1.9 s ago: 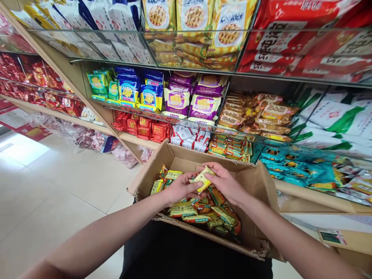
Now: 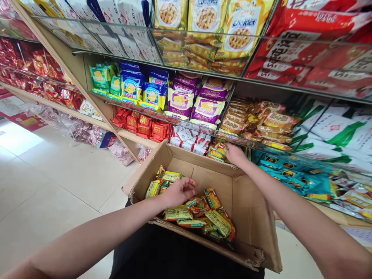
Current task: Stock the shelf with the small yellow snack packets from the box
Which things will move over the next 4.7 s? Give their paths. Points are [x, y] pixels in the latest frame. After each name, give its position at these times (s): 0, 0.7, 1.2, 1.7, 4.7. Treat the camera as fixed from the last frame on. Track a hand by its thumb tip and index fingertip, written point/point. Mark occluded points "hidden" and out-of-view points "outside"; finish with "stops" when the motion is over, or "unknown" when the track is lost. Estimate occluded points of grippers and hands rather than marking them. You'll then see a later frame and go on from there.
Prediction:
left hand: [200, 193]/[197, 187] [198, 197]/[198, 195] [197, 197]/[197, 196] [196, 188]/[195, 185] [196, 194]/[195, 194]
right hand: [225, 149]/[223, 145] [221, 138]/[220, 135] [213, 170]/[214, 171] [214, 200]/[212, 189] [224, 148]/[224, 149]

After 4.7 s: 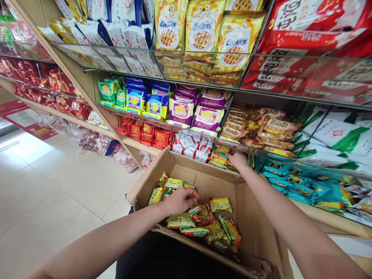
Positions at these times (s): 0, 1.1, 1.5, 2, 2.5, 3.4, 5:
small yellow snack packet: [220, 205] [220, 205] [216, 204] [201, 179] [204, 178] [201, 188] hidden
left hand: [199, 202]/[199, 202] [200, 217]/[205, 208] [205, 210]/[208, 206] [200, 171]/[199, 174] [200, 172]/[198, 174] [202, 177]/[200, 179] [201, 199]/[204, 197]
right hand: [227, 154]/[227, 155] [225, 157]/[225, 156] [223, 211]/[215, 203] [201, 186]/[202, 177] [206, 184]/[208, 179] [200, 193]/[204, 181] unknown

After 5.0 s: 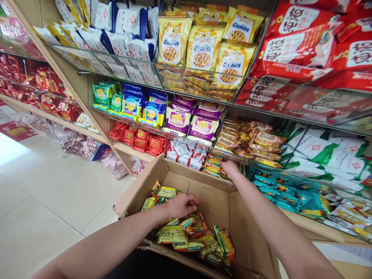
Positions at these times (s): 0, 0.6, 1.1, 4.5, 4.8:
left hand: [196, 209]/[199, 207] [204, 229]/[198, 228] [204, 220]/[205, 210] [200, 216]/[202, 214] [200, 217]/[201, 216]

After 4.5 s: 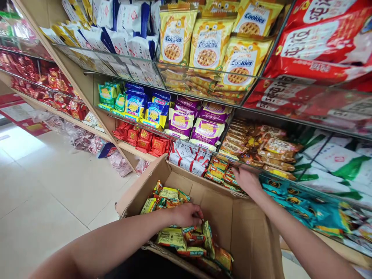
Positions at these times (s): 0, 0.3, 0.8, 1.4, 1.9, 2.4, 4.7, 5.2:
small yellow snack packet: [208, 237] [208, 237] [210, 211] [205, 198] [205, 198] [205, 196] hidden hidden
left hand: [201, 225]/[203, 223] [201, 227]/[202, 225] [209, 218]/[207, 200] [202, 198]/[194, 196] [200, 195]/[199, 191] [200, 199]/[196, 190] [202, 209]/[197, 206] [202, 208]/[197, 206]

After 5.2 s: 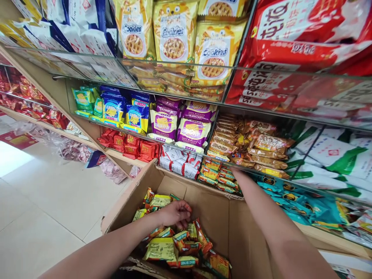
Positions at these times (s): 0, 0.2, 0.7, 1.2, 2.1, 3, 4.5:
open cardboard box: [189, 226] [189, 226] [189, 226] [189, 226] [180, 232] [167, 237] [164, 233]
left hand: [194, 216]/[190, 213] [195, 217]/[191, 213] [196, 235]/[197, 233] [197, 273]/[199, 254] outside/[196, 272] outside/[185, 273] [182, 265]/[186, 255]

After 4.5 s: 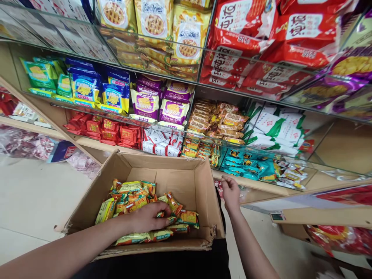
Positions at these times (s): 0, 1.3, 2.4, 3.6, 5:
small yellow snack packet: hidden [163, 176] [172, 192] [165, 172] hidden
left hand: [168, 221]/[171, 216] [167, 183]/[168, 179] [170, 193]/[169, 189] [170, 188]/[172, 188] [228, 162]/[230, 159]
right hand: [223, 178]/[222, 178] [165, 181]/[169, 176] [230, 175]/[229, 172] [245, 173]/[247, 164] [241, 162]/[241, 159]

